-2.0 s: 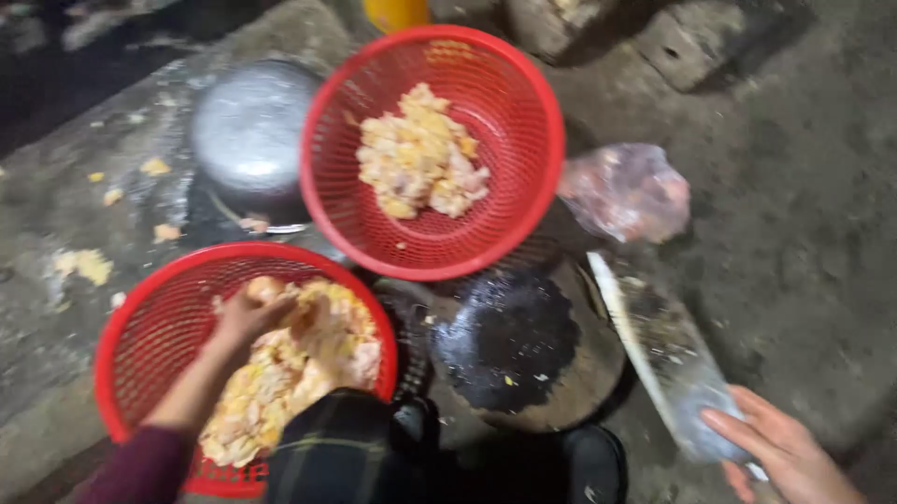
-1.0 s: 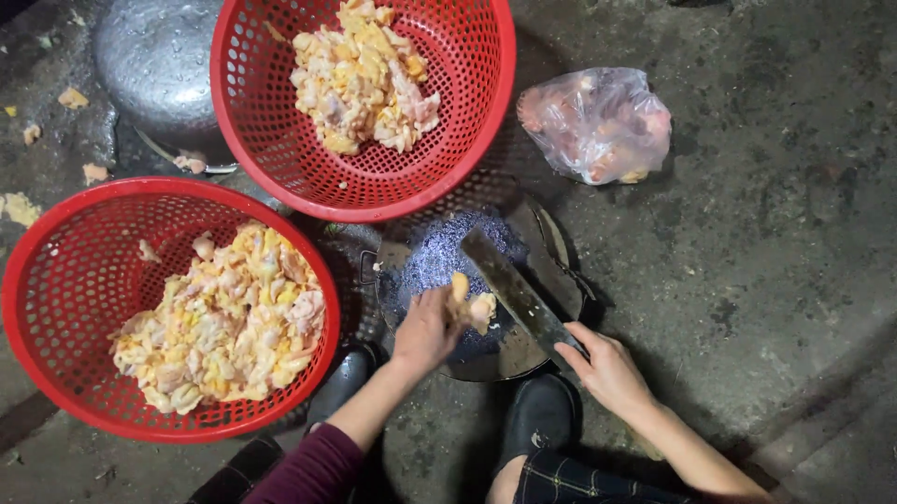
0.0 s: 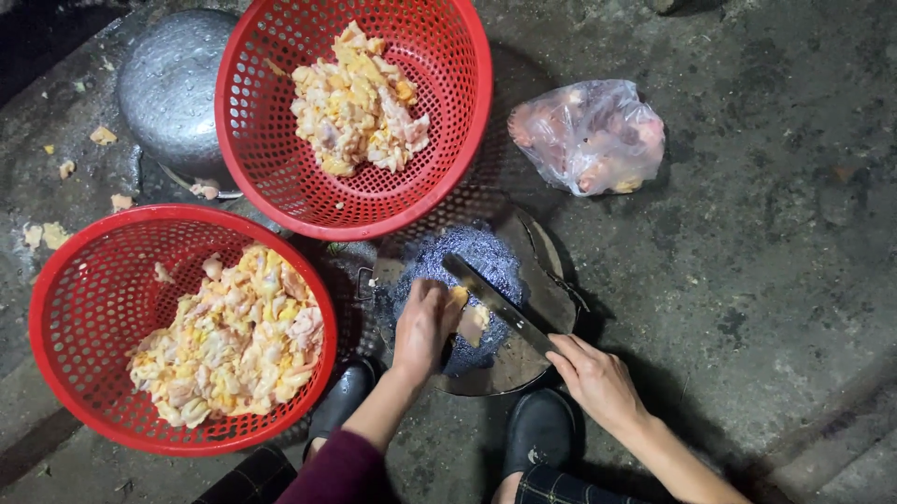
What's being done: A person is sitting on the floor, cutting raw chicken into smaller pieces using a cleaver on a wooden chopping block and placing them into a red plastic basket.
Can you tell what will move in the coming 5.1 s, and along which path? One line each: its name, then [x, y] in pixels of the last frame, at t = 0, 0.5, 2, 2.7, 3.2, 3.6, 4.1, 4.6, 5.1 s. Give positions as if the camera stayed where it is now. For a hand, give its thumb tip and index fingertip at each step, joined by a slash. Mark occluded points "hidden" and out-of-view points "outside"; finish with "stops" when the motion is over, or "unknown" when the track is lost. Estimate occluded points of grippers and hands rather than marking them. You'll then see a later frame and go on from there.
steel cleaver with wooden handle: [510, 312] [502, 322] [466, 300] [442, 309] [480, 349] [437, 325] [479, 341] [451, 327] [490, 302]
yellow and pink raw chicken piece: [469, 315] [458, 316] [445, 322] [450, 324] [454, 320] [446, 318] [444, 324] [447, 323] [448, 310]
left hand: [456, 307]/[447, 305] [463, 336]/[453, 318] [451, 346]/[445, 324] [453, 345]/[447, 341] [451, 356]/[446, 339] [447, 358]/[443, 349] [425, 317]/[419, 309] [419, 320]/[417, 311] [446, 325]/[446, 306]
right hand: [554, 358]/[548, 339] [556, 367]/[548, 345] [508, 341]/[517, 333] [487, 340]/[488, 334] [534, 394]/[539, 384] [497, 364]/[491, 348] [526, 387]/[536, 378] [499, 370]/[503, 361] [525, 355]/[537, 349]

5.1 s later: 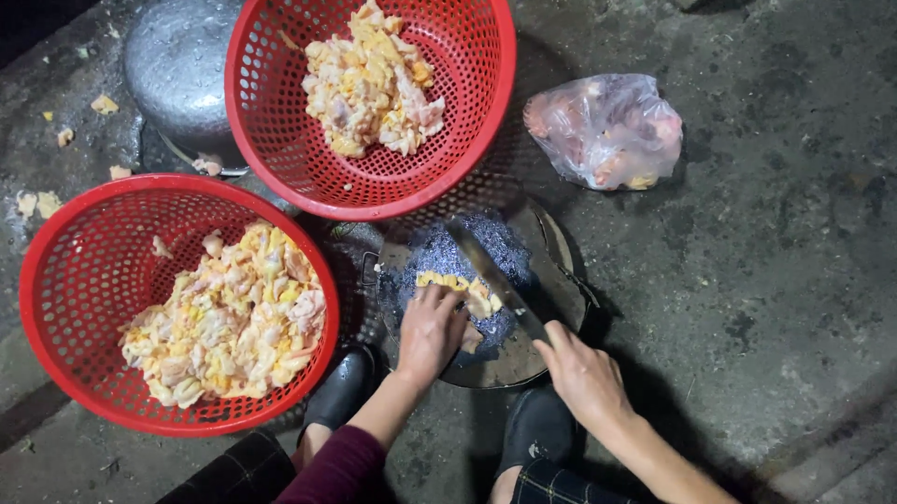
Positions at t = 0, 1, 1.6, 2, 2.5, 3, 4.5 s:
steel cleaver with wooden handle: [509, 294] [514, 314] [510, 319] [498, 343] [481, 300] [478, 336] [551, 319]
left hand: [463, 314]/[464, 295] [423, 307]/[428, 293] [416, 314]/[420, 296] [464, 346]/[454, 331] [461, 349]/[456, 334] [457, 350]/[455, 342] [441, 332]/[430, 268]
right hand: [542, 349]/[554, 343] [546, 370]/[555, 358] [543, 374]/[554, 361] [549, 394]/[555, 384] [522, 348]/[528, 335] [527, 380]/[535, 369] [564, 366]/[566, 356]

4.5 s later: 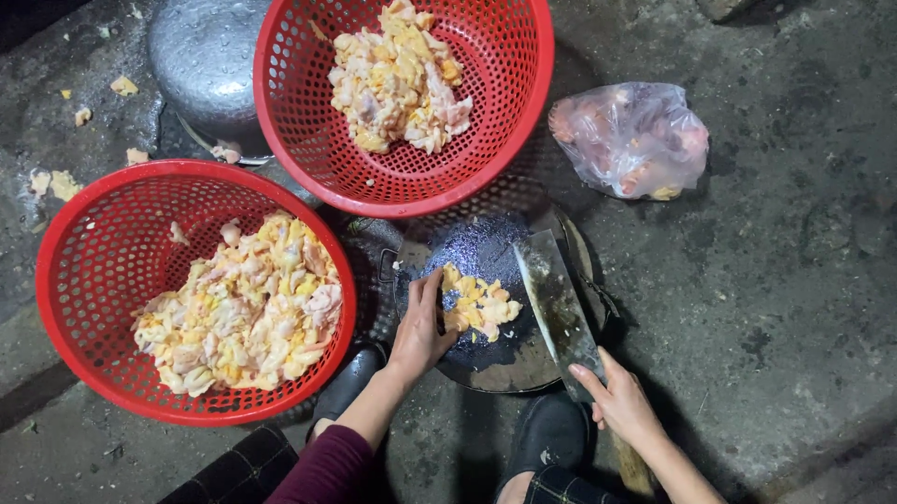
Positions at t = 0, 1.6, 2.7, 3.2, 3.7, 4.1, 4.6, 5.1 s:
steel cleaver with wooden handle: [562, 326] hidden hidden hidden hidden [544, 355] [538, 357] [527, 341]
small pale raw chicken piece: hidden hidden hidden [278, 244] [339, 268] [475, 292] [473, 309] [476, 304]
left hand: [452, 335]/[444, 270] [308, 308]/[283, 292] [306, 259]/[294, 250] [285, 248]/[285, 253] [336, 269]/[337, 264] [474, 310]/[468, 287] [465, 328]/[451, 290] [473, 325]/[474, 314]

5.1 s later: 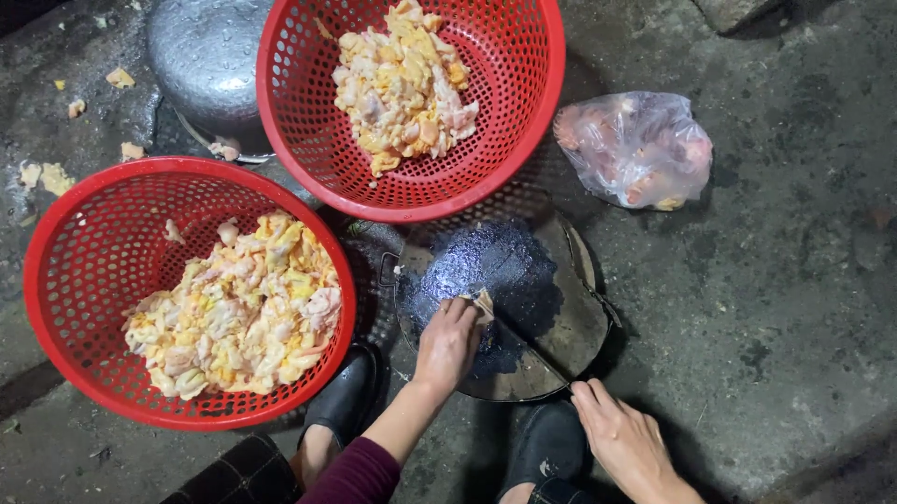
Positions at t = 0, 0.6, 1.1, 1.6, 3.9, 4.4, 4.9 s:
steel cleaver with wooden handle: [530, 346] [521, 332] [508, 308] [482, 306] hidden hidden [556, 350]
yellow fatty raw chicken piece: hidden hidden hidden hidden hidden [275, 211] [332, 268]
left hand: [476, 327]/[477, 317] [478, 330]/[476, 318] [477, 334]/[474, 326] [471, 339]/[470, 330] [313, 166]/[274, 131] [289, 230]/[280, 220] [314, 278]/[325, 270]
right hand: [579, 408]/[580, 394] [564, 386]/[571, 374] [543, 364]/[552, 350] [519, 359]/[530, 348] unknown

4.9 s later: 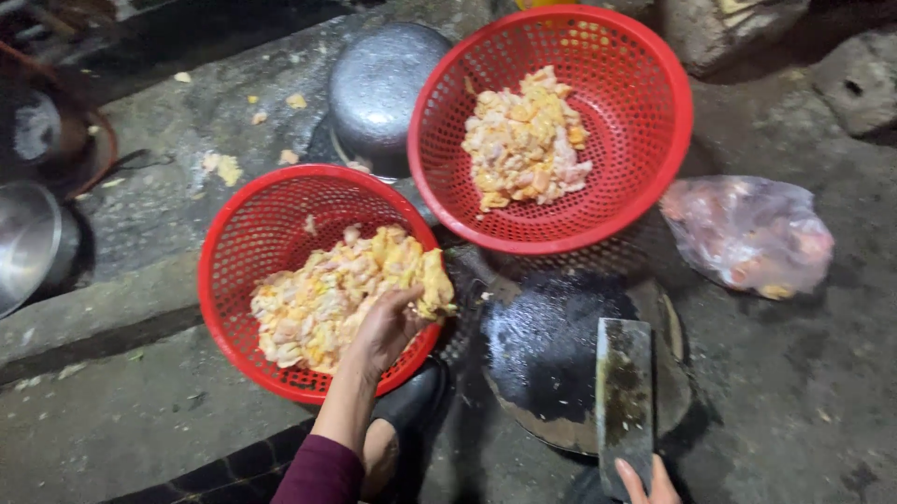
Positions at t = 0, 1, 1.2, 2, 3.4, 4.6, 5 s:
steel cleaver with wooden handle: [625, 417] [647, 405] [642, 406] [579, 417] [657, 383] [670, 381] [637, 395]
yellow fatty raw chicken piece: [433, 284] [591, 331] [592, 331] [597, 329] [597, 329] [604, 336] [595, 335]
left hand: [420, 290]/[429, 285] [591, 365]/[592, 352] [592, 364]/[590, 356] [537, 409]/[541, 405] [496, 337]/[495, 302] [612, 364]/[604, 328] [593, 355]/[595, 339]
right hand: [623, 477]/[627, 466] [648, 465]/[651, 465] [644, 466]/[647, 465] [615, 484]/[626, 476] [672, 451]/[690, 449] [687, 454]/[701, 452] [682, 481]/[691, 468]

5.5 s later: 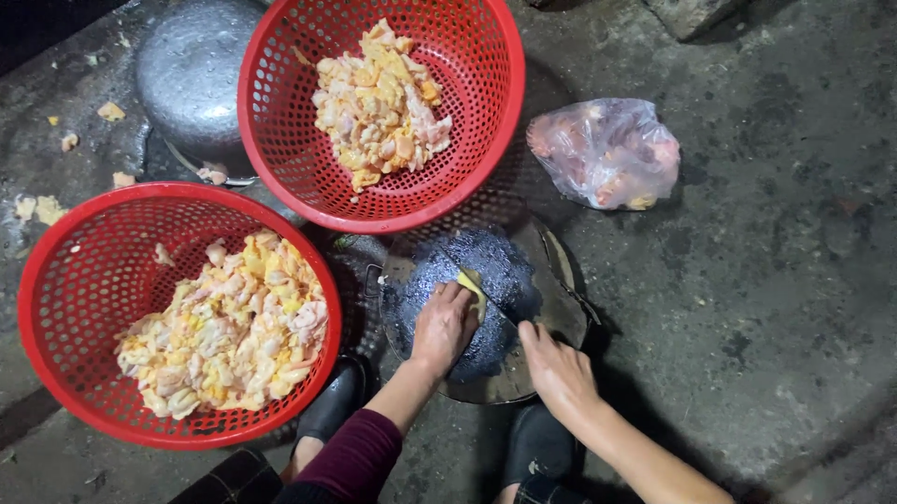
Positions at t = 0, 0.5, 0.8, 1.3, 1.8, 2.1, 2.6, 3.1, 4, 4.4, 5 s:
steel cleaver with wooden handle: [489, 300] [517, 332] [480, 297] [495, 321] [509, 345] [471, 307] [497, 349] [487, 315] [481, 331] [496, 352] [514, 329]
yellow fatty raw chicken piece: [472, 294] [482, 305] [479, 301] [478, 297] [476, 301] [476, 304] [477, 311] [471, 315] [481, 311] [468, 314] [464, 319]
left hand: [471, 313]/[473, 299] [476, 320]/[473, 312] [474, 327]/[473, 319] [475, 331]/[477, 321] [471, 341]/[467, 327] [469, 343]/[468, 334] [467, 346]/[464, 333] [460, 349]/[453, 338] [467, 347]/[466, 339] [454, 350]/[442, 337] [434, 357]/[421, 330]
right hand: [531, 348]/[534, 337] [560, 390]/[564, 377] [518, 348]/[526, 339] [538, 379]/[540, 366] [548, 400]/[556, 390] [512, 355]/[517, 344] [543, 410]/[545, 393] [523, 371]/[533, 358] [518, 385]/[528, 375] [537, 406]/[544, 393] [538, 381]/[542, 372]

